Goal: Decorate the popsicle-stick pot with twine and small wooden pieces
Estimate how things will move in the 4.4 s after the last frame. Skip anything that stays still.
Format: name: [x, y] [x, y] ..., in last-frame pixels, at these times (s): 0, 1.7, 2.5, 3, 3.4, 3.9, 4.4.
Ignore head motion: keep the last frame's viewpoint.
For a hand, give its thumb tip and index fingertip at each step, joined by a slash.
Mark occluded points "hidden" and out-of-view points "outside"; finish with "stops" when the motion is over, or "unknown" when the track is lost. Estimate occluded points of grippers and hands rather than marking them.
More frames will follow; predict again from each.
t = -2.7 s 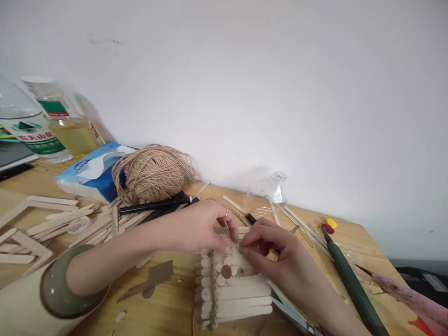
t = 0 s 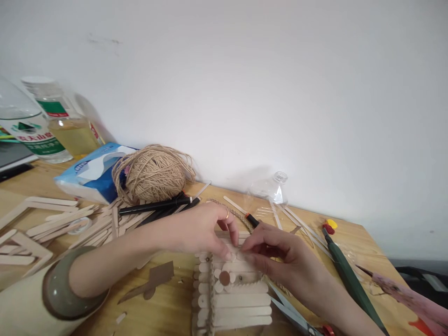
left hand: [233, 261]/[238, 247] [198, 287]/[191, 289] outside outside outside outside outside
right hand: [245, 254]/[245, 259] outside outside outside outside outside outside

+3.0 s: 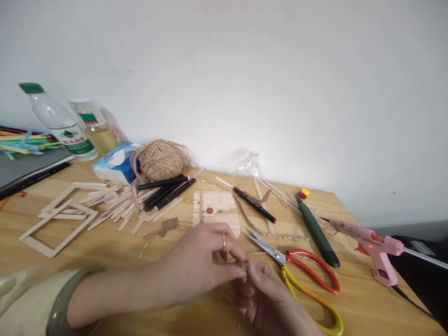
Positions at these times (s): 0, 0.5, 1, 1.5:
left hand: [244, 269]/[250, 268] [190, 268]/[194, 272] [186, 272]/[189, 269] [195, 257]/[197, 265]
right hand: [246, 259]/[235, 275] [228, 268]/[222, 273] [261, 275]/[257, 268] [252, 283]/[249, 284]

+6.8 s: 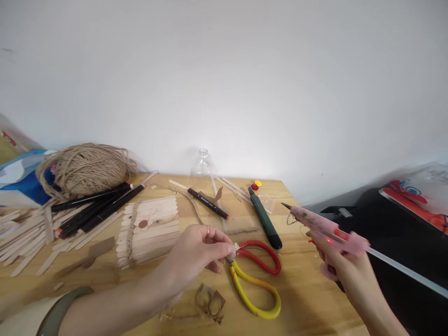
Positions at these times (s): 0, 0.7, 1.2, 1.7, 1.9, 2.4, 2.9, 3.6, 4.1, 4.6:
pink hot glue gun: [336, 239] [307, 220] stops
small rounded wooden piece: [233, 253] [230, 252] [220, 261] [182, 265] [181, 263] [178, 263] [160, 217] [143, 200] [151, 203] [149, 204]
left hand: [236, 245]/[234, 252] [230, 246]/[229, 253] [220, 258]/[218, 262] [180, 260]/[183, 267] [175, 257]/[175, 268] [171, 259]/[174, 268] [135, 299]/[149, 311] [104, 225]/[104, 228] [120, 210]/[127, 216] [133, 204]/[137, 210]
right hand: [305, 230]/[297, 218] [297, 223]/[301, 227] unknown

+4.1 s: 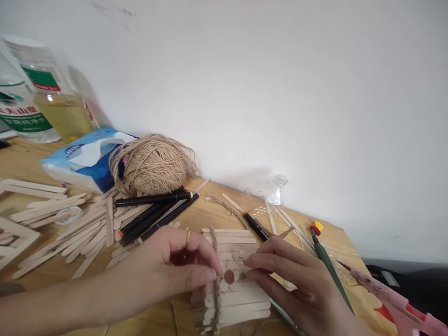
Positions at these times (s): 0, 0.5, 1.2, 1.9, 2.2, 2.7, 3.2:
left hand: [218, 275]/[220, 280] [221, 254]/[222, 262] [218, 253]/[221, 263] [217, 263]/[229, 270] [225, 287]/[234, 278] [223, 288]/[226, 279] [218, 283]/[229, 278]
right hand: [253, 267]/[241, 266] [253, 270]/[236, 268] [245, 270]/[234, 265] [251, 280]/[235, 263] [259, 279]/[235, 261] [253, 270]/[247, 271] [247, 270]/[243, 276]

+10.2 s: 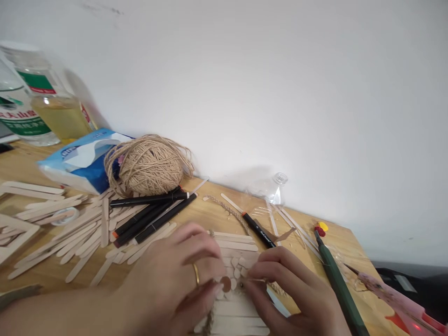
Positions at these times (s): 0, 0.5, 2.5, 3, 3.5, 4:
left hand: [214, 274]/[227, 283] [224, 298]/[238, 282] [221, 294]/[226, 283] [204, 260]/[224, 263] [210, 257]/[225, 269] [211, 260]/[227, 278]

